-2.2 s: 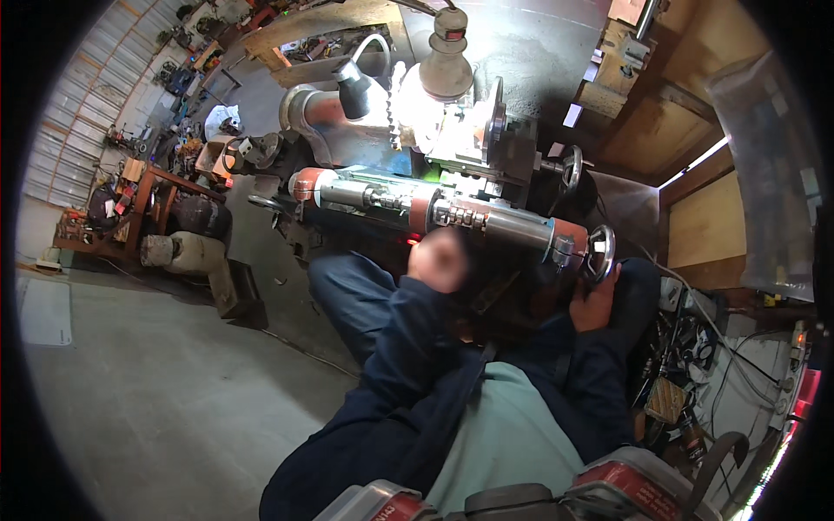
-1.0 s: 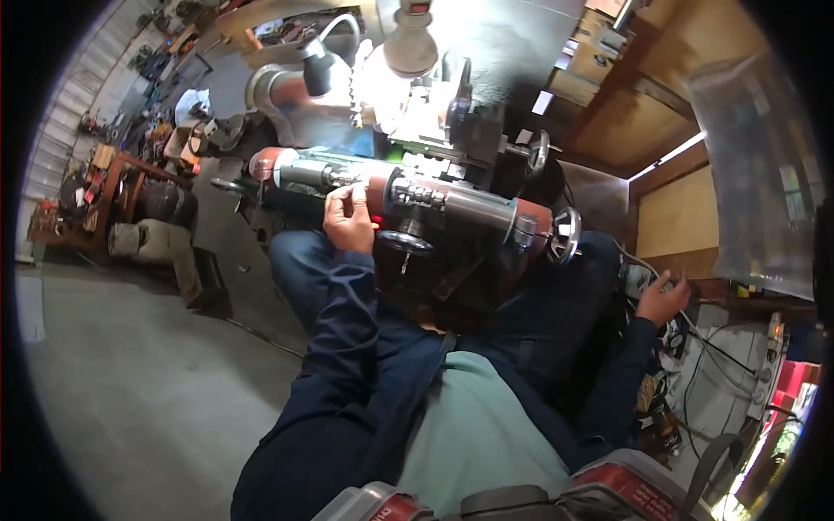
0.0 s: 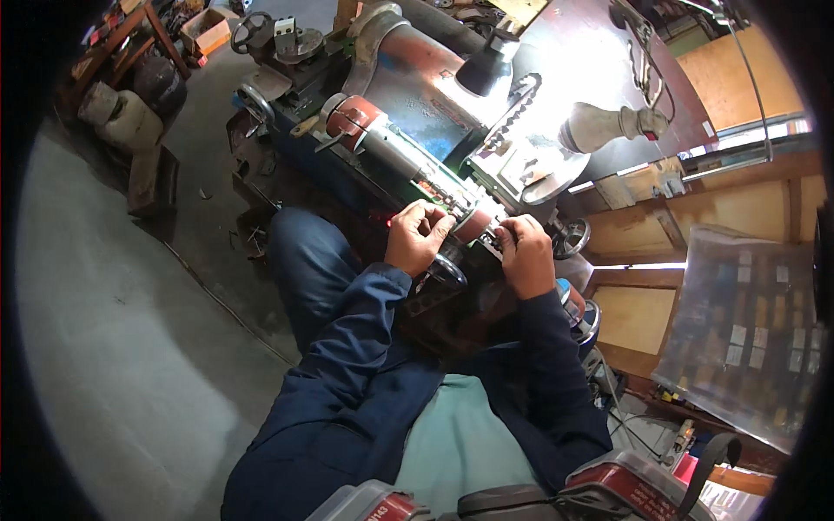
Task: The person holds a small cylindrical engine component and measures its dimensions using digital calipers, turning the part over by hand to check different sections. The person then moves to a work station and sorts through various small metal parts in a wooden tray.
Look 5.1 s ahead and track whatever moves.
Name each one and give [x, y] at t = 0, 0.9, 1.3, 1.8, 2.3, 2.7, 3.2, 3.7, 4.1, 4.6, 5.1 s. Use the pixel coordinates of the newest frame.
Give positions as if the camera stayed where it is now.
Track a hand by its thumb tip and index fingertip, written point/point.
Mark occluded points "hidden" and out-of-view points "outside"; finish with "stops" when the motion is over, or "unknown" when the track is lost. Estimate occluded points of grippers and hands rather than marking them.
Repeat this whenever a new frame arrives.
small steel camshaft: [446, 194] hidden hidden hidden hidden hidden [439, 189] [443, 189] [447, 185] [493, 173] [667, 350]
left hand: [449, 219]/[443, 219] [412, 196]/[419, 200] [287, 111]/[305, 108] [328, 82]/[358, 89] [324, 72]/[358, 78] [324, 69]/[361, 94] [333, 90]/[347, 93] [337, 101]/[341, 104] [330, 92]/[343, 97] [292, 89]/[293, 86] [418, 166]/[412, 161]
right hand: [501, 229]/[505, 227] [442, 163]/[448, 146] [311, 117]/[336, 103] [349, 130]/[341, 121] [336, 123]/[342, 108] [316, 128]/[317, 94] [437, 206]/[450, 183] [436, 206]/[453, 189] [437, 201]/[454, 187] [477, 175]/[498, 158] [666, 357]/[667, 365]

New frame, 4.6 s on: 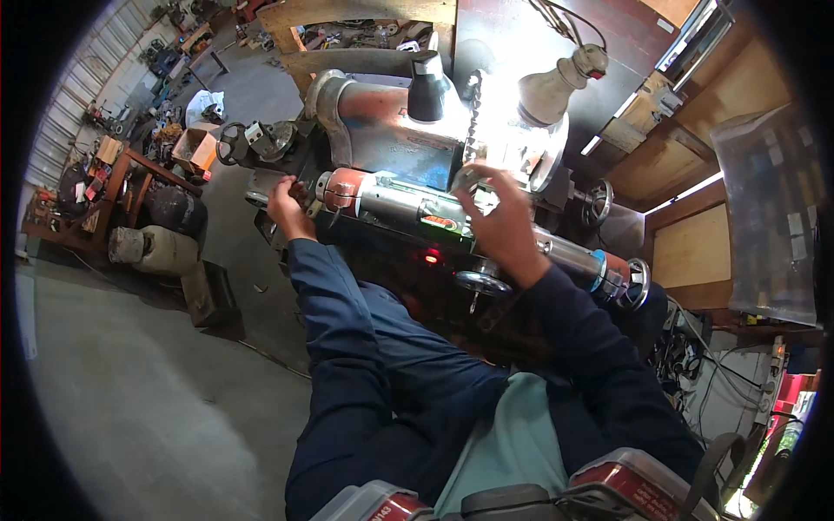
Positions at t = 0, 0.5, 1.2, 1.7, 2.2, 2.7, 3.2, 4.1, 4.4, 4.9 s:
small steel camshaft: [474, 186] [729, 277] [626, 339] [641, 310] [635, 285] [622, 290] [621, 292] [606, 304] [603, 304] [594, 308]
green digital calipers: hidden hidden [642, 470] [667, 452] [693, 431] [718, 406] [688, 303] [612, 298] [611, 297] [601, 299]
left hand: [286, 181]/[286, 179] [402, 215]/[399, 210] [629, 329]/[625, 343] [639, 323]/[646, 309] [638, 294]/[646, 273] [615, 281]/[636, 273] [626, 303]/[630, 278] [609, 316]/[610, 287] [604, 314]/[609, 289] [597, 312]/[606, 292]
right hand: [462, 194]/[474, 170] [727, 285]/[731, 292] [609, 363]/[613, 352] [611, 465]/[612, 466] [629, 467]/[628, 474] [713, 417]/[708, 422] [697, 335]/[708, 319] [660, 335]/[675, 291] [657, 334]/[675, 292] [657, 334]/[670, 312]

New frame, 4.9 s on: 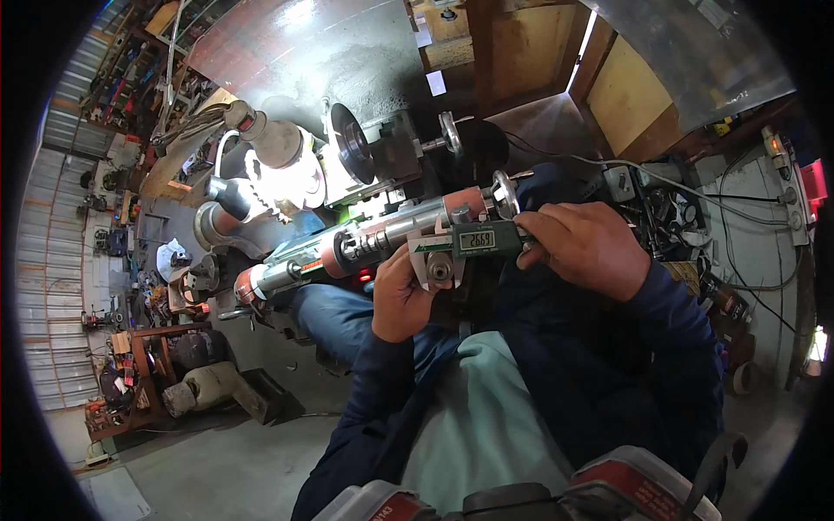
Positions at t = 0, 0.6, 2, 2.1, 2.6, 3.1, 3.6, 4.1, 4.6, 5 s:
small steel camshaft: [439, 270] [431, 269] [430, 263] [430, 257] [419, 253] [414, 255] [419, 263] [418, 270] [419, 276] [421, 266]
green digital calipers: [477, 241] [469, 241] [470, 234] [470, 227] [477, 195] [457, 226] [458, 234] [458, 240] [457, 245] [459, 237]
left hand: [446, 271]/[444, 247] [439, 266]/[430, 242] [434, 265]/[428, 240] [445, 269]/[425, 234] [440, 269]/[424, 233] [434, 268]/[418, 236] [432, 268]/[415, 243] [431, 271]/[414, 251] [427, 268]/[418, 248] [436, 279]/[406, 238]
right hand: [531, 254]/[528, 222] [525, 259]/[524, 222] [517, 256]/[517, 217] [519, 253]/[519, 214] [520, 230]/[513, 188] [502, 254]/[500, 213] [507, 260]/[507, 220] stops

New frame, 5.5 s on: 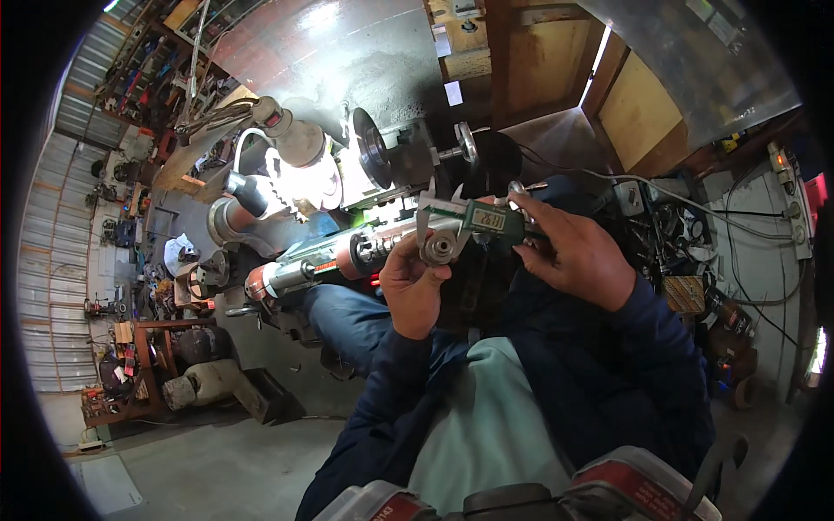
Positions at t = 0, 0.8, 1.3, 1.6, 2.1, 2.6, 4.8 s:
small steel camshaft: [440, 247] [436, 252] [431, 264] [431, 275] [437, 279] stops
green digital calipers: [487, 220] [484, 230] [483, 237] [483, 249] stops
left hand: [449, 271]/[424, 232] [445, 269]/[418, 239] [445, 271]/[418, 237] [451, 272]/[446, 247] [441, 275]/[441, 249] [444, 272]/[441, 252] [443, 279]/[449, 262]
right hand: [522, 252]/[516, 195] [522, 265]/[521, 217] [525, 271]/[527, 226] [530, 275]/[527, 234] [534, 272]/[525, 235] [529, 276]/[526, 235] [530, 275]/[527, 242]

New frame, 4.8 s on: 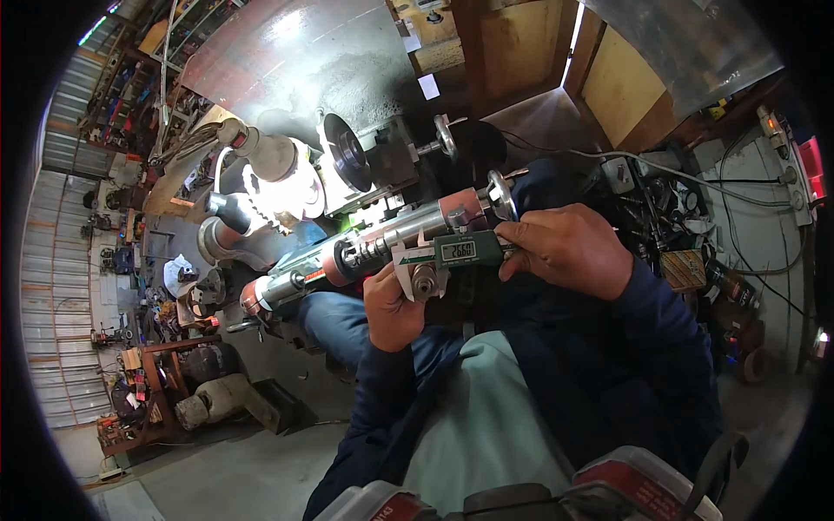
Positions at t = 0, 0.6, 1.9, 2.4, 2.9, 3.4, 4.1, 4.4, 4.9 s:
small steel camshaft: [425, 280] [424, 282] [424, 281] [416, 263] [419, 266] [422, 271] [423, 287] stops
green digital calipers: [459, 250] [458, 252] [458, 252] [461, 223] [456, 238] [458, 240] [457, 252] stops
right hand: [513, 267]/[507, 233] [513, 269]/[505, 235] [512, 267]/[505, 233] [507, 252]/[493, 205] [500, 264]/[497, 223] [504, 264]/[503, 227] [507, 269]/[502, 233] stops

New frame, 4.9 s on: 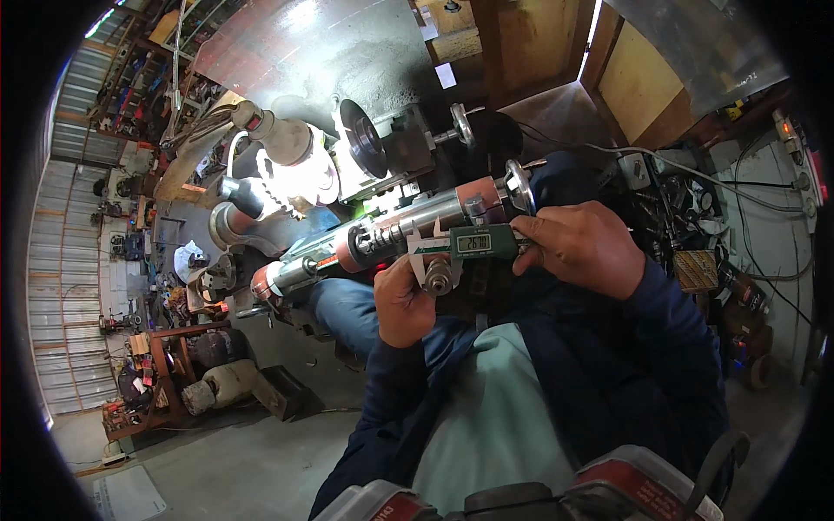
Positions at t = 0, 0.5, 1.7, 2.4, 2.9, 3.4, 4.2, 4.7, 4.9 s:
small steel camshaft: [438, 275] [436, 273] [435, 270] [435, 275] [440, 267] [453, 231] [429, 237] [433, 243] [432, 246]
green digital calipers: [473, 242] [471, 240] [468, 237] [467, 243] [474, 234] [496, 205] [471, 216] [467, 221] [467, 223]
left hand: [432, 268]/[440, 255] [437, 267]/[437, 251] [435, 266]/[439, 255] [434, 269]/[437, 259] [446, 272]/[433, 246] [459, 260]/[438, 227] [420, 260]/[430, 234] [423, 268]/[433, 238] [425, 269]/[432, 239]
right hand: [523, 263]/[521, 225] [526, 263]/[522, 223] [521, 259]/[516, 221] [522, 264]/[516, 226] [520, 256]/[517, 220] [524, 236]/[512, 191] [504, 243]/[508, 218] [505, 252]/[519, 228] [506, 253]/[518, 231]

